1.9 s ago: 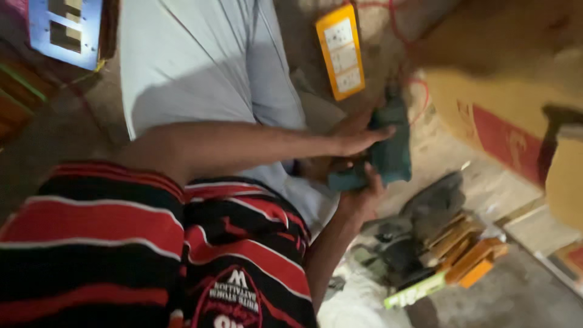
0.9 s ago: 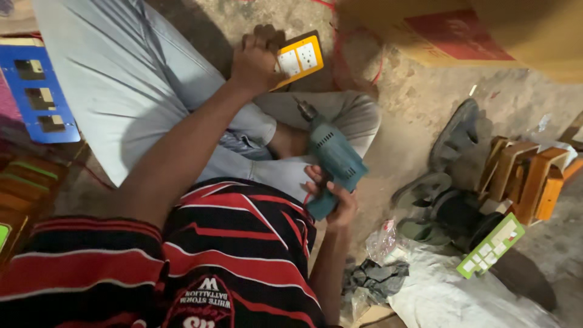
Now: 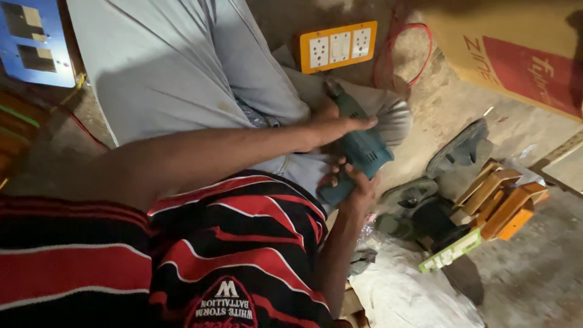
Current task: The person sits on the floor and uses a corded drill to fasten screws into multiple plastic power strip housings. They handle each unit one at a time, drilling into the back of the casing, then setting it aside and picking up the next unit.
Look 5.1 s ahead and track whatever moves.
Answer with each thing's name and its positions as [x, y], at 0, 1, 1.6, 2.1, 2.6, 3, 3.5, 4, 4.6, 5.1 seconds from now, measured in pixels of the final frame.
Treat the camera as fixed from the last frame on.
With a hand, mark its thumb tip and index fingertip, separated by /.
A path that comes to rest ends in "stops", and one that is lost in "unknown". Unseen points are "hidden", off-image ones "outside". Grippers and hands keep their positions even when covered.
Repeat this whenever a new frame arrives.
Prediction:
teal corded drill: [362, 144] [361, 139] [354, 164] [365, 119] [383, 125] [385, 145] [394, 138] [402, 121] [393, 97] [388, 95]
left hand: [372, 123]/[361, 120] [372, 120]/[358, 109] [349, 119]/[350, 125] [352, 98]/[352, 108] [366, 97]/[371, 115] [366, 110]/[382, 132] [372, 110]/[370, 130] [381, 92]/[377, 96] [378, 68]/[376, 84] [374, 66]/[379, 85]
right hand: [350, 169]/[355, 150] [348, 166]/[357, 147] [336, 142]/[352, 125] [340, 124]/[348, 113] [356, 120]/[363, 108] [375, 156]/[386, 142] [382, 153]/[397, 142] [387, 139]/[404, 125] [382, 116]/[391, 105] [376, 112]/[386, 101]

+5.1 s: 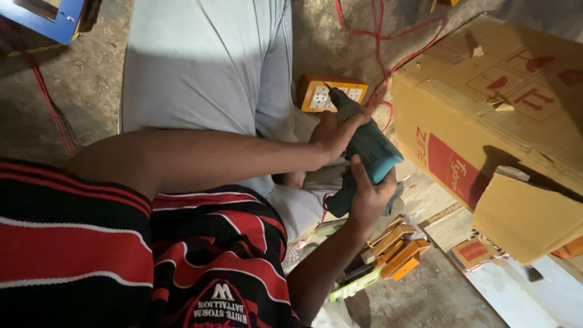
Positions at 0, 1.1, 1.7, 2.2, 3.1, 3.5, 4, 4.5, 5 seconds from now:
teal corded drill: [367, 146] [370, 141] [373, 141] [375, 141] [378, 140] [379, 138] [381, 139] [382, 138] [368, 163]
left hand: [365, 117]/[359, 131] [368, 111]/[363, 128] [371, 112]/[350, 126] [370, 112]/[357, 130] [371, 112]/[363, 127] [370, 112]/[363, 127] [371, 112]/[371, 126] [372, 113]/[370, 131] [373, 150]/[348, 124]
right hand: [356, 157]/[366, 150] [360, 153]/[367, 144] [362, 152]/[368, 142] [362, 151]/[370, 139] [365, 151]/[375, 139] [366, 152]/[378, 140] [366, 151]/[378, 141] [367, 152]/[381, 141] [357, 184]/[371, 180]

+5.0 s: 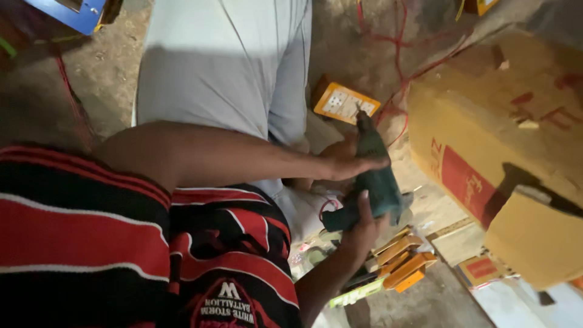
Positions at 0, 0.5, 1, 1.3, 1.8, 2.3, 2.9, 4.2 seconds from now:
teal corded drill: [375, 173] [358, 229] [346, 215] [343, 215] [339, 204] [333, 201] [337, 201] [354, 214]
orange power strip with white sockets: [346, 104] [346, 104] [354, 99] [350, 89] [429, 209] hidden hidden hidden
orange power strip with white sockets: hidden hidden outside outside outside outside outside [368, 101]
left hand: [382, 160]/[358, 134] [365, 211]/[360, 187] [346, 109]/[363, 95] [339, 100]/[366, 75] [423, 265]/[462, 238] outside outside [326, 130]/[343, 100]
right hand: [363, 193]/[378, 190] [341, 249]/[342, 231] [333, 234]/[337, 219] [330, 232]/[336, 219] [330, 219]/[332, 201] [326, 216]/[327, 199] [327, 216]/[330, 198] [337, 230]/[339, 212]

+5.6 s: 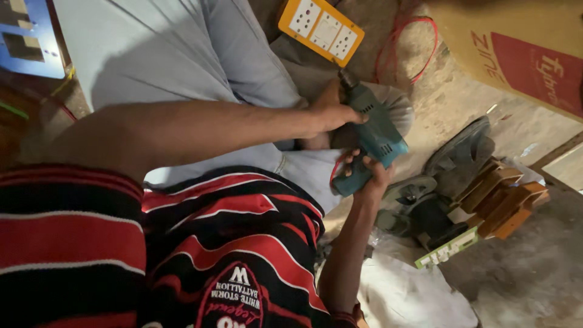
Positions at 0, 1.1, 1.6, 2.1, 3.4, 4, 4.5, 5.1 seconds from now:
teal corded drill: [373, 129] [377, 114] [380, 107] [380, 102] [380, 92] [391, 70] [392, 75] [384, 53]
left hand: [364, 117]/[347, 89] [372, 89]/[368, 114] [370, 84]/[372, 114] [362, 79]/[370, 104] [380, 68]/[368, 90] [393, 63]/[389, 50] [391, 70]/[389, 57] [400, 43]/[367, 37]
right hand: [368, 160]/[367, 140] [363, 138]/[382, 123] [370, 131]/[387, 116] [370, 126]/[381, 112] [362, 113]/[383, 101] [384, 97]/[387, 93] [381, 97]/[380, 93] [368, 86]/[373, 76]

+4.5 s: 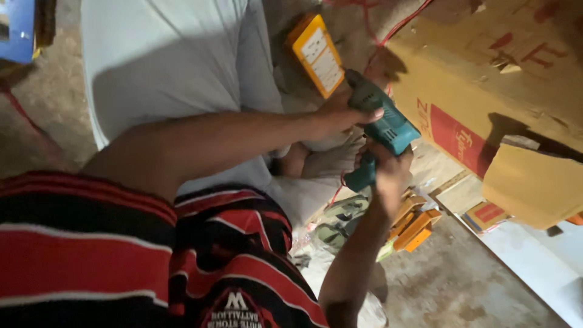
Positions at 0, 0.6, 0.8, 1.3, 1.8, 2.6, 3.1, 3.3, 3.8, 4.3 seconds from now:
teal corded drill: [383, 120] [384, 101] [380, 94] [376, 91] [378, 92] [379, 84] [381, 85] [379, 84] [382, 85] [384, 88]
left hand: [382, 115]/[381, 100] [399, 97]/[368, 76] [395, 87]/[364, 72] [388, 79]/[364, 76] [395, 79]/[360, 72] [392, 71]/[369, 81] [392, 74]/[357, 75] [389, 71]/[360, 75] [393, 77]/[357, 78] [394, 79]/[357, 79]
right hand: [370, 139]/[370, 134] [366, 130]/[371, 121] [372, 129]/[369, 118] [363, 118]/[367, 109] [364, 121]/[368, 111] [367, 117]/[369, 109] [366, 117]/[372, 111] [366, 117]/[371, 106] [366, 116]/[375, 107] [366, 116]/[378, 106]

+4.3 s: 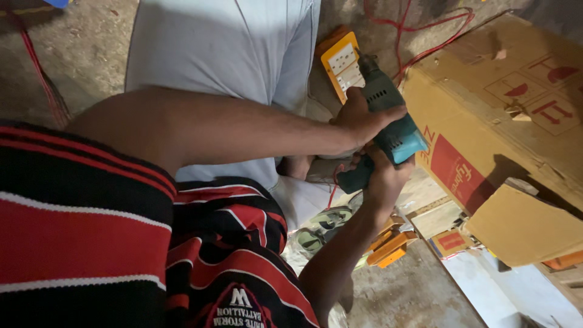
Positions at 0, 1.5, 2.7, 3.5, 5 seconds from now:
teal corded drill: [391, 118] [394, 110] [357, 138] [356, 132] [356, 130]
left hand: [402, 111]/[365, 103] [400, 97]/[376, 96] [380, 141]/[332, 119] [380, 141]/[333, 116] [380, 135]/[332, 117]
right hand: [371, 141]/[383, 133] [382, 141]/[387, 128] [354, 170]/[379, 156] [351, 166]/[379, 153] [355, 163]/[383, 153]

